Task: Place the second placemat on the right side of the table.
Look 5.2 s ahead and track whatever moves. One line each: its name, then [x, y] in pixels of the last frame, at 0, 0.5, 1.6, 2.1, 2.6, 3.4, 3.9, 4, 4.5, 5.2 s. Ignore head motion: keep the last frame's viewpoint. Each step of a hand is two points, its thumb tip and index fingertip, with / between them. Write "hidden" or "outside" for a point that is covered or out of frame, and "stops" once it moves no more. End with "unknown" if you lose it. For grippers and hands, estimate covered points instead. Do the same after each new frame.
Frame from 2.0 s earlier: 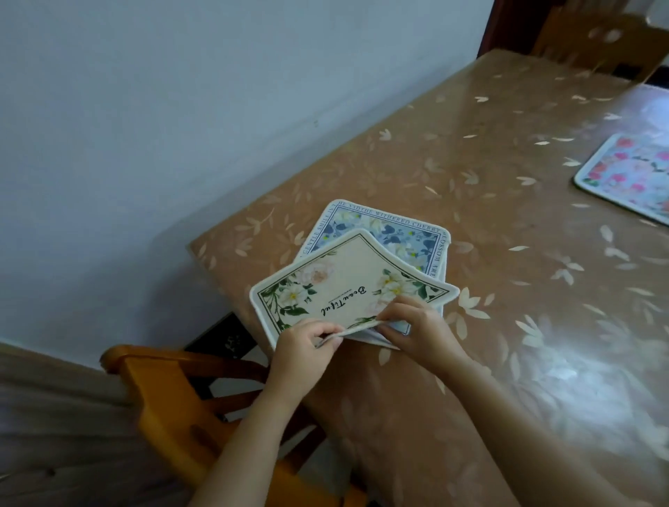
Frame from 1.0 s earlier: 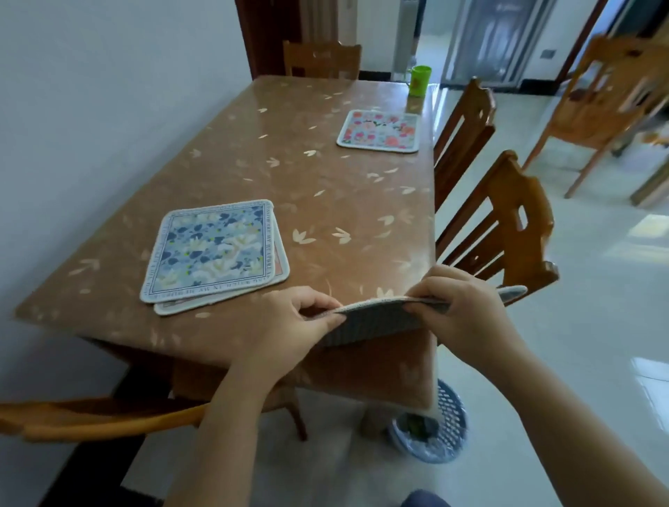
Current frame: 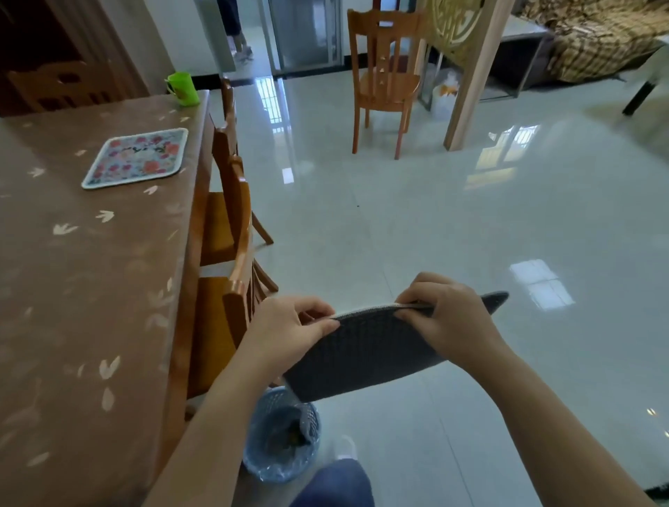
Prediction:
cream floral placemat with 'Beautiful' lettering: [382, 346] [390, 205] [332, 58] [274, 35] [254, 26] [177, 11] [115, 3] [105, 2] outside outside
left hand: [340, 321]/[340, 320] [356, 193]/[359, 191] [313, 55]/[314, 53] [258, 36]/[258, 30] [236, 23]/[237, 20] [159, 11]/[160, 8] [95, 1]/outside outside outside outside
right hand: [400, 309]/[400, 309] [396, 186]/[397, 186] [336, 53]/[336, 51] [276, 30]/[276, 29] [251, 20]/[251, 19] [170, 6]/[170, 4] [108, 0]/outside outside outside outside

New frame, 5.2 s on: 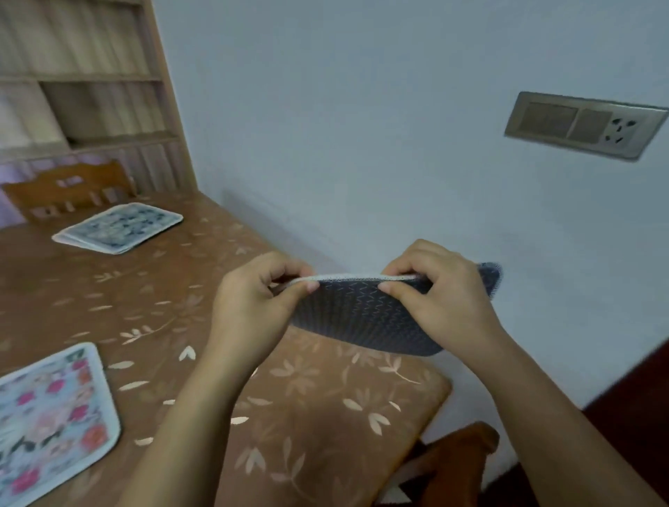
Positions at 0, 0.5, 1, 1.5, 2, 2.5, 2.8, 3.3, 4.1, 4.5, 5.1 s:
cream floral placemat with 'Beautiful' lettering: [383, 312] [261, 318] [248, 384] [258, 401] [268, 399] [278, 391] [283, 387] [292, 383] [295, 384] [295, 383] [244, 428]
left hand: [310, 283]/[314, 282] [205, 267]/[206, 266] [246, 443]/[247, 441] [267, 489]/[266, 480] [297, 464]/[292, 458] [299, 465]/[302, 457] [319, 445]/[319, 440] [311, 454]/[311, 447] [321, 460]/[306, 439] [292, 464]/[288, 449] [283, 470]/[283, 470]
right hand: [380, 281]/[383, 282] [254, 261]/[254, 258] [284, 413]/[286, 406] [305, 454]/[302, 447] [312, 443]/[307, 440] [333, 414]/[330, 411] [325, 439]/[324, 437] [356, 408]/[355, 408] [326, 454]/[316, 426] [326, 435]/[324, 427] [307, 429]/[305, 425]

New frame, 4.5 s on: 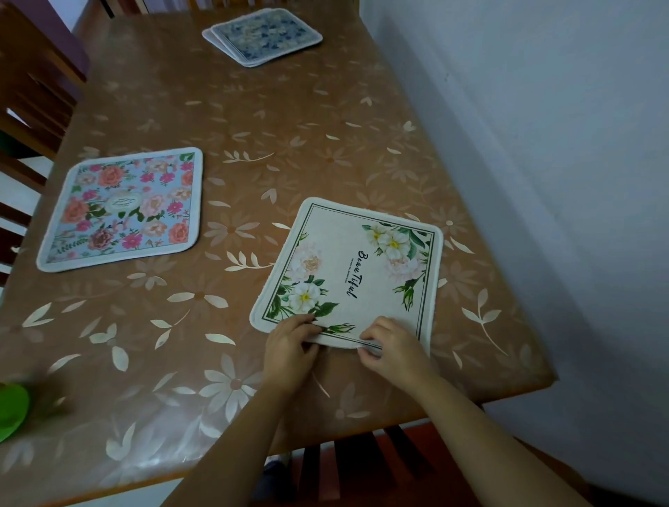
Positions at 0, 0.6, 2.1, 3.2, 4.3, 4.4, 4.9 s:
cream floral placemat with 'Beautiful' lettering: [353, 276] [283, 293] [327, 284] [331, 285] [328, 305] stops
left hand: [318, 347]/[320, 333] [302, 351]/[302, 351] [326, 355]/[328, 347] [279, 367]/[284, 362] [288, 393]/[296, 389] [288, 394]/[296, 389] [294, 397]/[299, 396]
right hand: [360, 344]/[363, 335] [343, 329]/[343, 323] [397, 344]/[392, 335] [374, 364]/[373, 358] [385, 378]/[382, 379] [385, 381]/[382, 379] [388, 376]/[387, 376]

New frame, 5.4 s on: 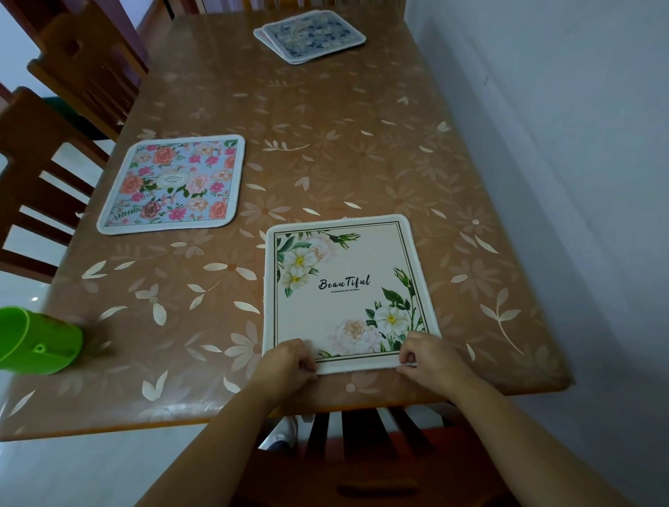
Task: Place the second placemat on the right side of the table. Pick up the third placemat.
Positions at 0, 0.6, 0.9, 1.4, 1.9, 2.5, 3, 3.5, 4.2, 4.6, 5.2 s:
left hand: [316, 373]/[314, 369] [316, 375]/[312, 370] [326, 372]/[319, 332] [345, 340]/[332, 301] [333, 259]/[322, 233] [338, 274]/[319, 243] [346, 337]/[326, 300] [320, 332]/[306, 306] outside outside outside
right hand: [395, 364]/[400, 360] [393, 367]/[398, 360] [386, 368]/[390, 323] [350, 332]/[361, 293] [348, 259]/[355, 232] [360, 273]/[373, 245] [362, 334]/[372, 302] [345, 326]/[350, 303] outside outside outside

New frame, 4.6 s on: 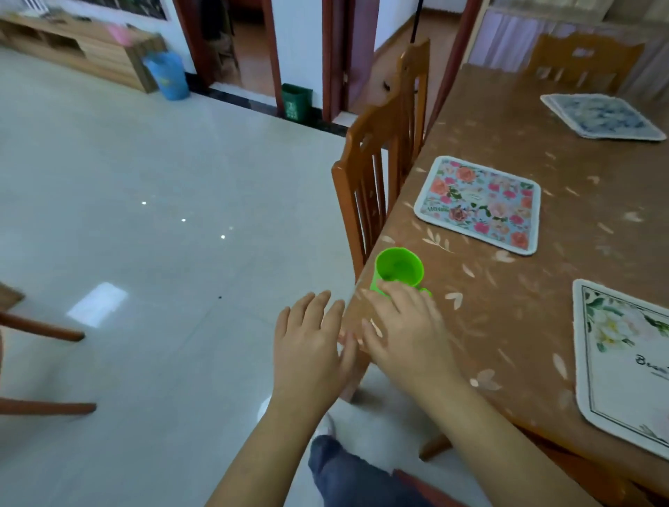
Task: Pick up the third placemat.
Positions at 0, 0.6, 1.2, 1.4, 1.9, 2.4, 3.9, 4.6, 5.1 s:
left hand: [347, 327]/[338, 312] [290, 172]/[287, 154] [276, 100]/[279, 87] [285, 80]/[288, 69] [341, 43]/[346, 35] [382, 28]/[386, 20] [524, 73]/[535, 71] [548, 104]/[557, 102] [555, 101]/[562, 100]
right hand: [369, 324]/[371, 296] [305, 153]/[313, 137] [293, 89]/[306, 82] [293, 67]/[308, 59] [347, 39]/[361, 35] [387, 26]/[397, 24] [527, 75]/[540, 76] [552, 104]/[563, 103] [556, 102]/[560, 102]

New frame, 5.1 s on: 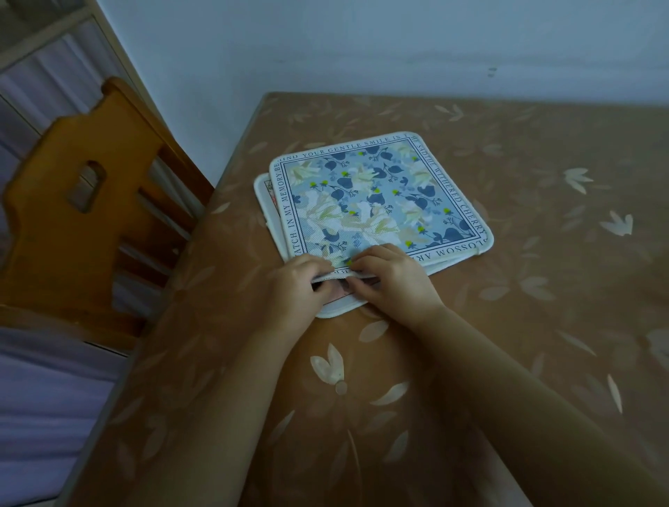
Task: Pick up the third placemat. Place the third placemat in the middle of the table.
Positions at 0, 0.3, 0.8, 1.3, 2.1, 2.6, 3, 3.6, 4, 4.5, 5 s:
blue floral placemat with lettered border: [378, 204] [376, 214] [405, 314] [476, 456] [521, 490] [523, 471] [523, 442] [531, 447] [540, 476] [540, 477] [548, 492]
left hand: [328, 281]/[329, 266] [335, 297]/[336, 289] [386, 471]/[387, 460] outside outside outside outside outside outside outside outside
right hand: [351, 281]/[354, 272] [362, 294]/[358, 288] [418, 458]/[415, 456] outside outside outside outside outside outside outside outside

